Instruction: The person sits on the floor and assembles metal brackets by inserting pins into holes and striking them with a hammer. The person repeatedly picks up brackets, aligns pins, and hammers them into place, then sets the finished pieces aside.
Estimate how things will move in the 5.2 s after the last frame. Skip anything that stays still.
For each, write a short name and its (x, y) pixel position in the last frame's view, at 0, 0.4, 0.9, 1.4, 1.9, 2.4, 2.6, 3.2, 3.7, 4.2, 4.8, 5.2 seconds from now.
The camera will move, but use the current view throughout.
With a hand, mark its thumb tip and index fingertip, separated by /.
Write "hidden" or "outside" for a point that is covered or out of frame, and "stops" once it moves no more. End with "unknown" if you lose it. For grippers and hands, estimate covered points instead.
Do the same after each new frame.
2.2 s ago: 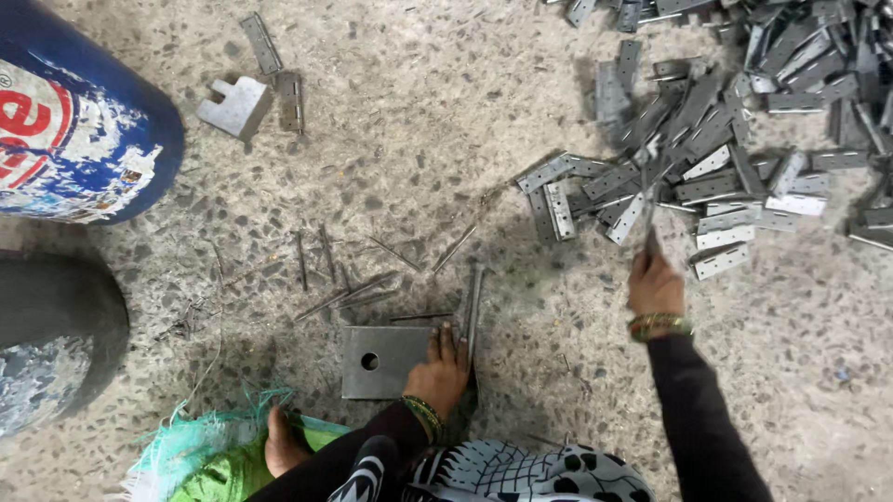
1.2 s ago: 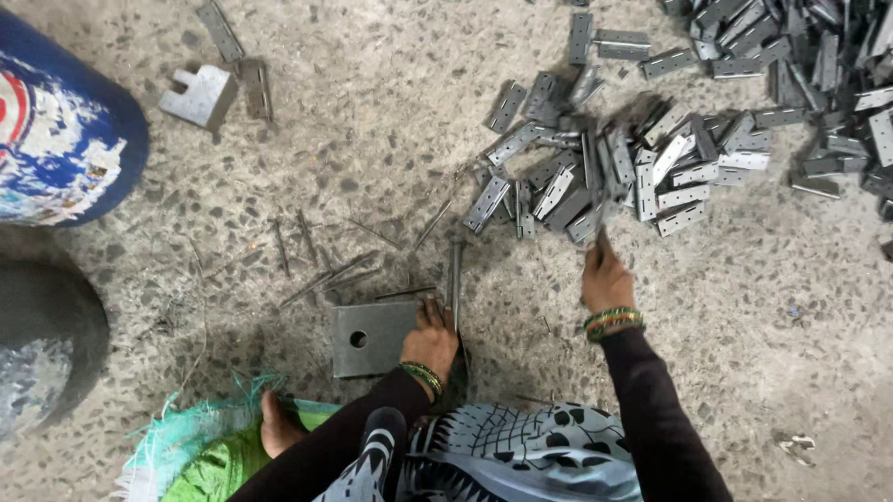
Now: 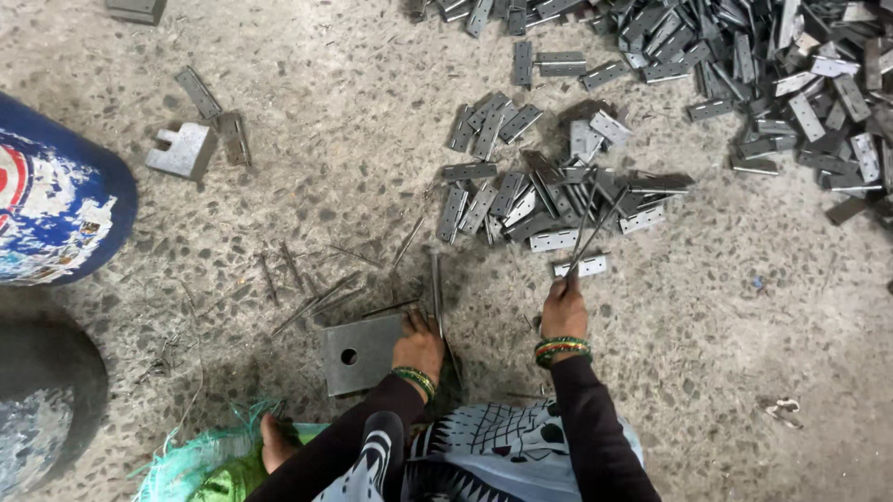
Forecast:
long metal tongs: (592, 230) (589, 237) (569, 191) (643, 204) (569, 248) (534, 119) (558, 54) (445, 312) (436, 316) (423, 322) (251, 290) (251, 290)
small heap of steel hinges: (565, 195) (556, 213) (547, 216) (538, 227) (531, 224) (515, 224) stops
steel hinge: hidden hidden hidden hidden hidden hidden hidden hidden hidden hidden (443, 266) (467, 430)
left hand: (428, 346)/(427, 314) (431, 348)/(426, 314) (428, 336)/(426, 312) (426, 342)/(426, 307) (429, 329)/(423, 303) (431, 333)/(427, 300) (433, 331)/(428, 297) (433, 338)/(426, 309) (466, 438)/(470, 393) (447, 434)/(446, 391) (382, 391)/(367, 348) (384, 392)/(379, 347)
right hand: (566, 280)/(571, 271) (576, 300)/(580, 282) (552, 239)/(556, 236) (630, 247)/(636, 241) (549, 301)/(558, 285) (540, 172)/(541, 165) (550, 93)/(552, 99) (464, 326)/(469, 313) (533, 297)/(546, 304) (441, 366)/(450, 331) (453, 318)/(432, 277) (458, 480)/(458, 433)

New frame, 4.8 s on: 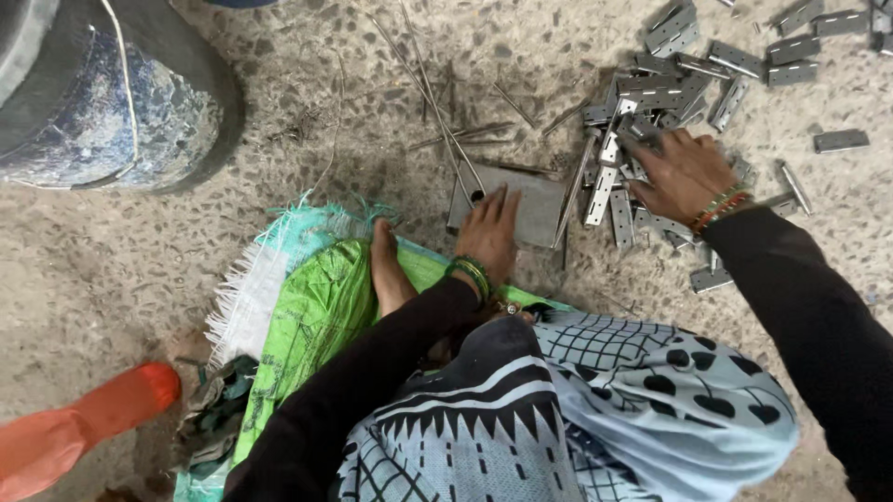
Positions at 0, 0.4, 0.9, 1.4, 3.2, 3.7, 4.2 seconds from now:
steel hinge: (639, 134) (564, 310) (796, 251) (644, 123) hidden hidden (495, 184)
left hand: (507, 237)/(518, 186) (514, 236)/(540, 186) (455, 179)/(459, 148) (509, 143)/(499, 117) (531, 220)/(518, 198) unknown
right hand: (617, 193)/(617, 143) (538, 348)/(552, 310) (767, 256)/(781, 242) (649, 142)/(670, 135) unknown

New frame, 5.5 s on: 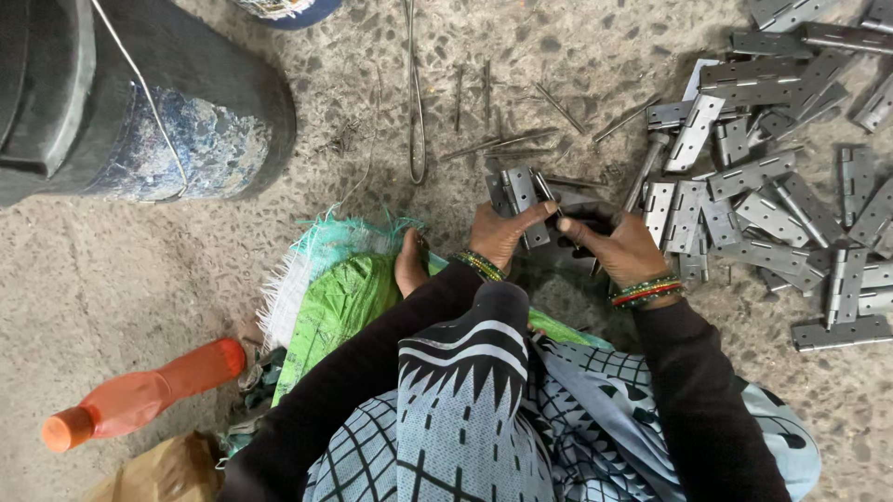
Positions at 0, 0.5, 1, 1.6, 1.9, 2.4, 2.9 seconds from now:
steel hinge: (522, 199) (522, 194) (508, 205) (506, 210) (495, 204) (493, 208) (500, 225)
steel hinge: (547, 195) (546, 191) (545, 206) (524, 207) (508, 210) (505, 208) (511, 226)
steel hinge: (754, 174) (754, 174) (754, 174) (744, 176) (741, 177) (644, 174) (580, 215)
left hand: (548, 207)/(540, 205) (546, 210)/(537, 202) (532, 213)/(527, 199) (525, 199)/(537, 200) (509, 196)/(519, 197) (505, 197)/(524, 197) (518, 210)/(525, 207)
right hand: (562, 224)/(562, 216) (567, 216)/(571, 205) (589, 208)/(586, 210) (698, 183)/(692, 146) (743, 199)/(750, 167) (617, 196)/(629, 165) (587, 205)/(590, 233)

